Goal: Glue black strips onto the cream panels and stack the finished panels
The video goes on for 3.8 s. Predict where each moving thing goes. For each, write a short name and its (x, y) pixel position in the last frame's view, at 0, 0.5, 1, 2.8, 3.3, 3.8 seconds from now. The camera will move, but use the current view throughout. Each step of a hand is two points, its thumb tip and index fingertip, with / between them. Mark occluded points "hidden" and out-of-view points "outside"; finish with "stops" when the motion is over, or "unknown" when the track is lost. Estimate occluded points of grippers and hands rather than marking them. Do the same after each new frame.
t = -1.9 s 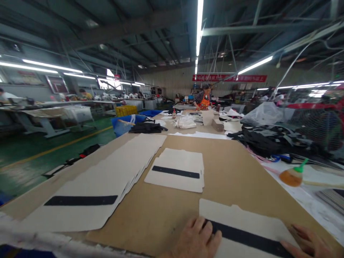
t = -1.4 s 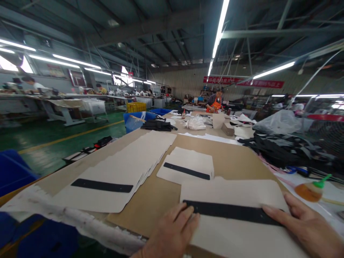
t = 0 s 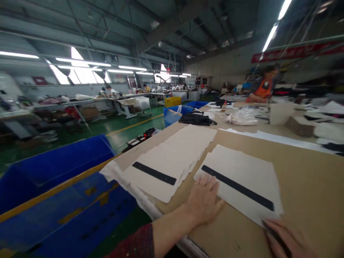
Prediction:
cream panel with black strip: (238, 191) (232, 180) (232, 180) (232, 180) (232, 180) hidden
cream panel with black strip: (153, 176) (153, 176) (153, 176) (151, 173) (212, 180) (224, 188)
left hand: (226, 203)/(219, 184) (223, 206)/(224, 191) (149, 178)/(159, 172) (134, 180)/(132, 167) (150, 168)/(147, 157) (207, 186)/(215, 176)

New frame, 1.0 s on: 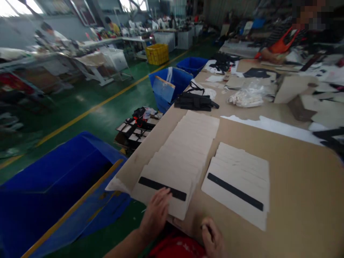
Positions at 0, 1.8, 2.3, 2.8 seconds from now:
cream panel with black strip: (162, 191) (163, 189) (223, 200) (231, 199)
left hand: (165, 206)/(173, 196) (146, 195)/(140, 182) (162, 191)/(155, 177) (217, 203)/(225, 192)
right hand: (205, 227)/(202, 232) (179, 189)/(179, 186) (252, 206)/(247, 201) (257, 201)/(258, 201)

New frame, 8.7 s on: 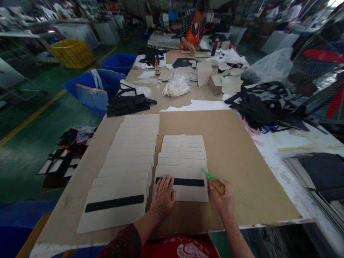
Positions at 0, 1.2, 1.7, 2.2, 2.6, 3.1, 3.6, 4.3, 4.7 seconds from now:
amber glue bottle with green nozzle: (216, 185) (211, 184) (200, 183) (189, 181) (178, 178) (172, 177) (212, 180) (212, 177) (203, 176)
right hand: (213, 186)/(218, 182) (208, 185)/(213, 181) (197, 184)/(202, 179) (186, 183)/(192, 177) (175, 180)/(180, 174) (169, 178)/(175, 172) (211, 178)/(219, 178) (209, 176)/(216, 175) (199, 174)/(207, 172)

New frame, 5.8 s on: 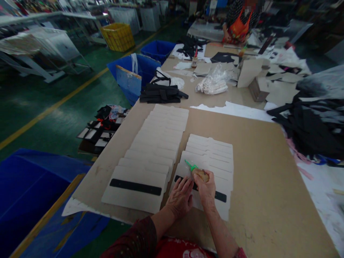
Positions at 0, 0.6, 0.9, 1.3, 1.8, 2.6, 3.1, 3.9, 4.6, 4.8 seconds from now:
amber glue bottle with green nozzle: (200, 174) (232, 186) (243, 187) (236, 182) (223, 176) (202, 167) (204, 169) (243, 178) (232, 173) (227, 171)
right hand: (196, 174)/(203, 171) (232, 182)/(238, 184) (241, 183)/(249, 186) (233, 179)/(241, 180) (220, 174)/(227, 173) (199, 166)/(205, 164) (204, 165)/(209, 165) (240, 173)/(248, 176) (228, 169)/(235, 170) (223, 167)/(230, 167)

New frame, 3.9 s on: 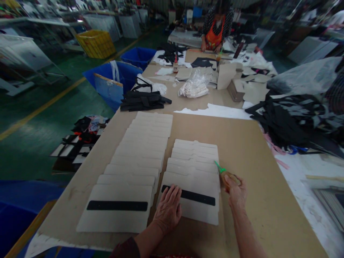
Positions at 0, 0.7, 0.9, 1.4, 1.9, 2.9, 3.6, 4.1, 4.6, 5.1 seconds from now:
amber glue bottle with green nozzle: (229, 178) (218, 175) (213, 173) (207, 170) (196, 167) (223, 178) (230, 172) (221, 168) (211, 164) (204, 160)
right hand: (225, 175)/(233, 176) (214, 172)/(221, 172) (209, 170)/(216, 169) (202, 167)/(209, 166) (192, 166)/(198, 164) (222, 172)/(228, 174) (227, 168)/(233, 169) (217, 165)/(223, 165) (206, 161)/(213, 160) (199, 159)/(206, 156)

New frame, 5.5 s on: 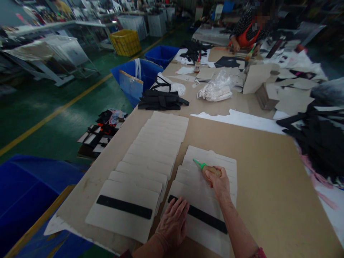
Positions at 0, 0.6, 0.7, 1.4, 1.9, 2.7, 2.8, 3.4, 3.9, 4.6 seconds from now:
amber glue bottle with green nozzle: (211, 172) (220, 177) (231, 183) (239, 184) (207, 172) (208, 174) (228, 181) (249, 185) (242, 182) (226, 174)
right hand: (207, 171)/(213, 168) (219, 173)/(222, 172) (230, 178)/(233, 178) (236, 180)/(241, 180) (203, 169)/(209, 168) (210, 169)/(209, 169) (228, 175)/(228, 175) (246, 180)/(253, 182) (238, 177)/(246, 179) (222, 170)/(229, 170)

